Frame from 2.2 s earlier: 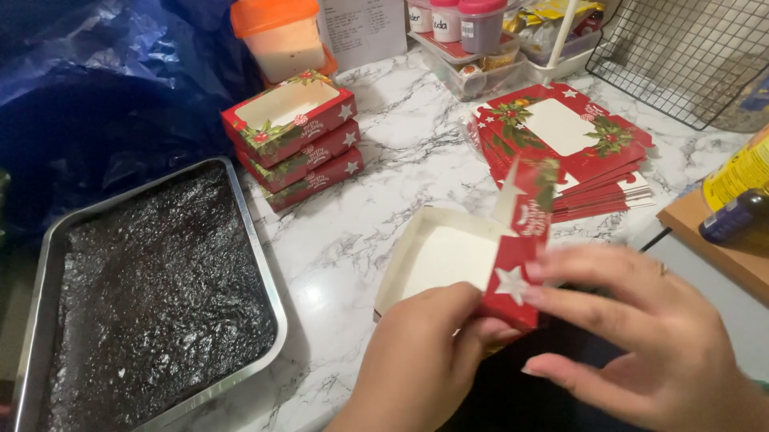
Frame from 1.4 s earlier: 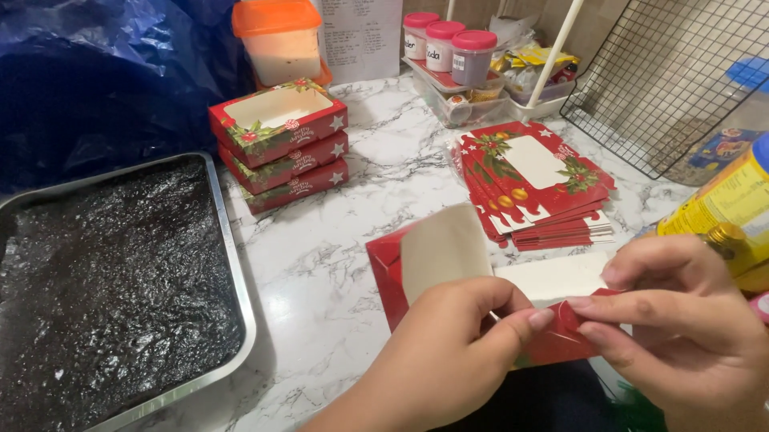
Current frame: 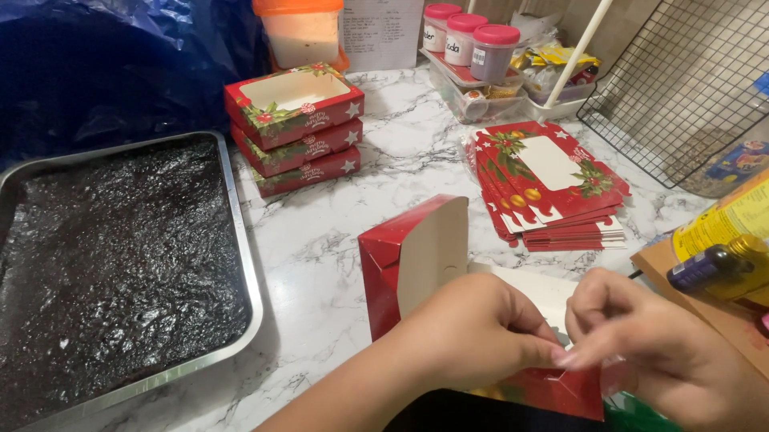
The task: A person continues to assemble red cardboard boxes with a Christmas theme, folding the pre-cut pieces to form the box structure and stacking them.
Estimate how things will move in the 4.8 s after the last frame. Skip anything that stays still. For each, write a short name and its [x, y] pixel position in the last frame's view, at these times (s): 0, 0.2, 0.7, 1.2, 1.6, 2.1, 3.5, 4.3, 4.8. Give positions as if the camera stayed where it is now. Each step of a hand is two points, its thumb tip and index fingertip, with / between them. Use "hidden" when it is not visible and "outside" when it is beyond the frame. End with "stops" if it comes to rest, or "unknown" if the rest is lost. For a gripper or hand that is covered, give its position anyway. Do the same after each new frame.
red Christmas window box: [469, 294] [469, 295] [485, 292] [475, 293] [469, 296] [470, 301] [474, 301] [502, 283] [490, 303]
left hand: [560, 356]/[558, 357] [571, 366]/[549, 376] [528, 365]/[539, 365] [500, 353]/[522, 335] [513, 367]/[503, 339] [509, 374]/[500, 364] [552, 405]/[542, 397] [481, 324]/[470, 274] [404, 273]/[404, 238]
right hand: [587, 375]/[563, 376] [584, 383]/[589, 355] [579, 373]/[599, 342] [568, 383]/[573, 383] [557, 381]/[589, 351] [575, 414]/[614, 368] [575, 375]/[629, 344] [553, 309]/[587, 253] [560, 282]/[549, 272]

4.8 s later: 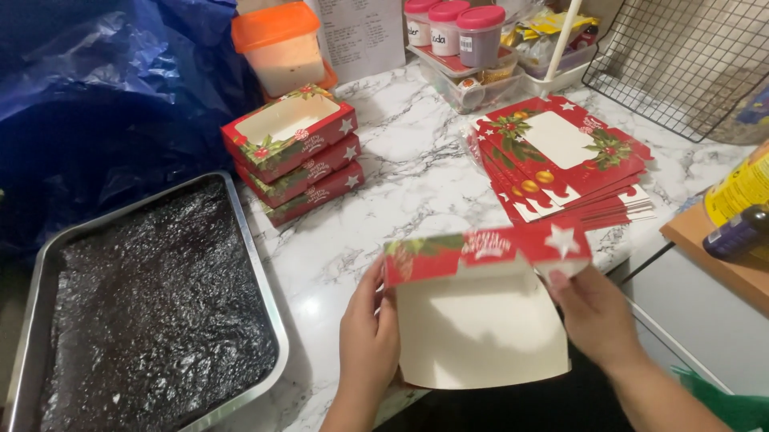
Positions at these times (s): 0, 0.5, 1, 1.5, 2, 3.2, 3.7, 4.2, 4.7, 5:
red Christmas window box: [483, 306] [477, 351] [472, 335] [426, 302] [460, 296] [457, 294] [458, 290] [468, 290] [450, 290] [440, 280]
left hand: [386, 290]/[384, 253] [409, 396]/[379, 295] [419, 406]/[377, 314] [441, 388]/[382, 304] [462, 371]/[437, 321] [476, 377]/[448, 328] [482, 365]/[450, 325] [418, 355]/[396, 310] [453, 364]/[427, 359] [387, 337]/[386, 302]
right hand: [556, 273]/[547, 262] [585, 416]/[528, 310] [536, 346]/[521, 277] [496, 405]/[532, 301] [485, 372]/[485, 364] [498, 377]/[487, 359] [502, 360]/[489, 350] [489, 415]/[494, 394] [470, 408]/[463, 399] [532, 291]/[556, 217]

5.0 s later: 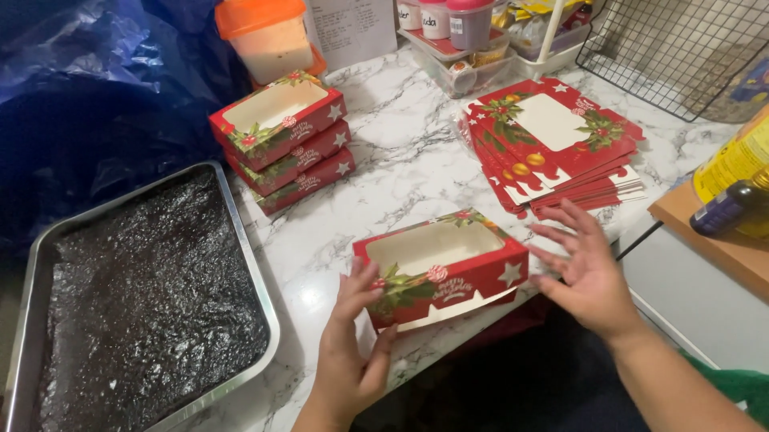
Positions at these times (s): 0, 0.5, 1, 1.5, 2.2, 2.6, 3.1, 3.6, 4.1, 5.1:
red Christmas window box: [441, 269] [426, 262] [414, 262] [426, 264] [431, 270] [416, 259] [412, 249] [413, 259] [433, 258] [462, 252]
left hand: [387, 329]/[385, 292] [388, 324]/[341, 289] [378, 310]/[380, 309] [396, 319]/[381, 306] [363, 327]/[346, 318] [465, 334]/[428, 312] [435, 321]/[439, 314] [436, 335]/[390, 304] [399, 319]/[318, 274] [398, 319]/[390, 286]
right hand: [536, 279]/[561, 202] [491, 298]/[521, 226] [492, 305]/[530, 238] [496, 306]/[524, 240] [521, 303]/[502, 253] [480, 296]/[476, 274] [470, 288]/[460, 270] [465, 301]/[451, 293] [507, 276]/[482, 289] [430, 293]/[405, 262]

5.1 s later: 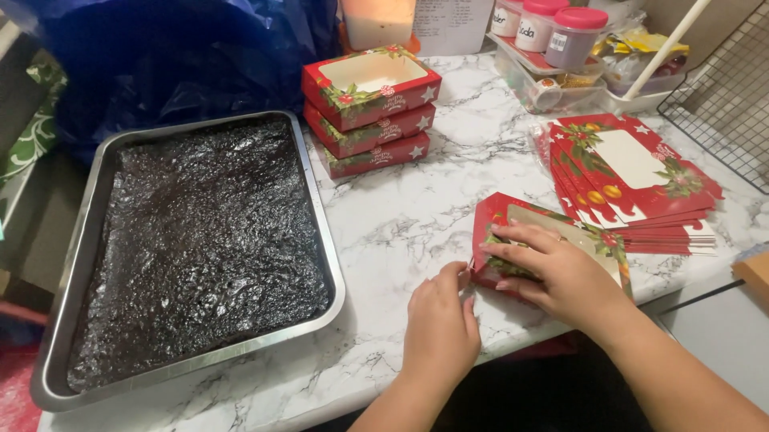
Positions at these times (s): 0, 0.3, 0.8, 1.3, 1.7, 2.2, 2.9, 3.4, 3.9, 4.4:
red Christmas window box: [550, 252] [556, 266] [567, 275] [578, 298] [565, 311] [561, 304] [580, 294] [569, 277] [560, 263] [554, 261]
left hand: [466, 302]/[465, 268] [476, 316]/[473, 285] [558, 345]/[554, 322] [599, 369]/[613, 370] [610, 379]/[598, 372] [597, 369]/[605, 371] [573, 324]/[545, 258] [560, 340]/[513, 259] [556, 351]/[559, 312] [532, 335]/[531, 304]
right hand: [502, 285]/[485, 249] [484, 310]/[487, 251] [577, 342]/[643, 284] [617, 368]/[667, 318] [649, 329]/[602, 300] [603, 373]/[604, 300] [656, 322]/[662, 257] [592, 342]/[589, 327] [571, 337]/[568, 328] [567, 324]/[570, 316]

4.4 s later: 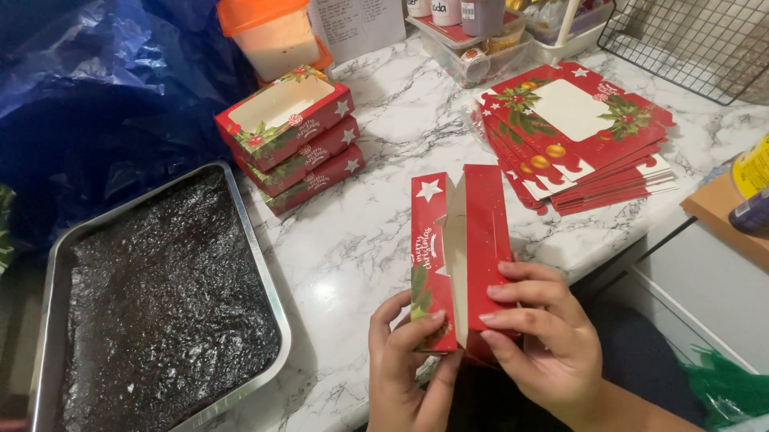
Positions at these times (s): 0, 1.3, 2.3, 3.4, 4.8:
red Christmas window box: [463, 264] [516, 319] [464, 297] [472, 286] [438, 270]
left hand: [456, 352]/[442, 321] [423, 415]/[398, 333] [446, 377]/[405, 304] [427, 350]/[407, 284] [419, 325]/[402, 274]
right hand: [489, 332]/[490, 322] [591, 386]/[590, 326] [485, 389]/[479, 381] [479, 392]/[486, 357] [465, 352]/[467, 340]

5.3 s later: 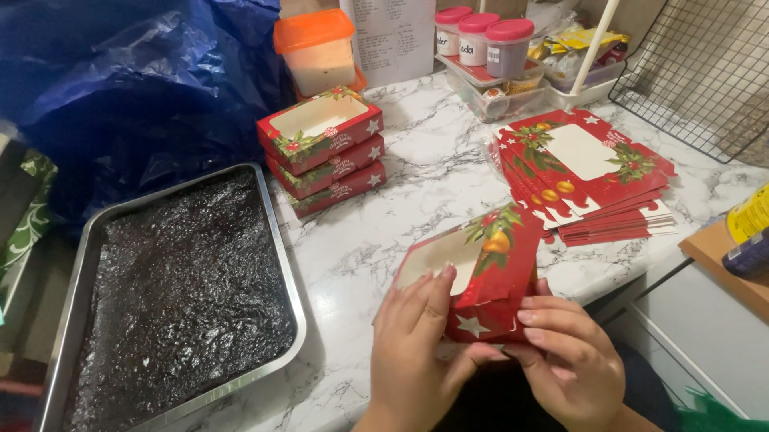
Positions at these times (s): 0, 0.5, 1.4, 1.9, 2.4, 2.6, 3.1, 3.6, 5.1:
red Christmas window box: [471, 274] [471, 299] [488, 328] [498, 321] [496, 321] [477, 320] [492, 346] [496, 346] [504, 349]
left hand: [492, 343]/[448, 270] [419, 322]/[404, 261] [359, 310]/[373, 261] [479, 261]/[469, 222] [451, 314]/[372, 238] [399, 316]/[386, 286] [380, 348]/[398, 296] [437, 429]/[398, 357] [421, 420]/[396, 386]
right hand: [512, 348]/[530, 337] [502, 397]/[520, 391] outside [601, 354]/[619, 303] [550, 271]/[547, 278] [538, 280]/[549, 300] [545, 325]/[527, 281] [601, 399]/[613, 340] [567, 382]/[559, 334]

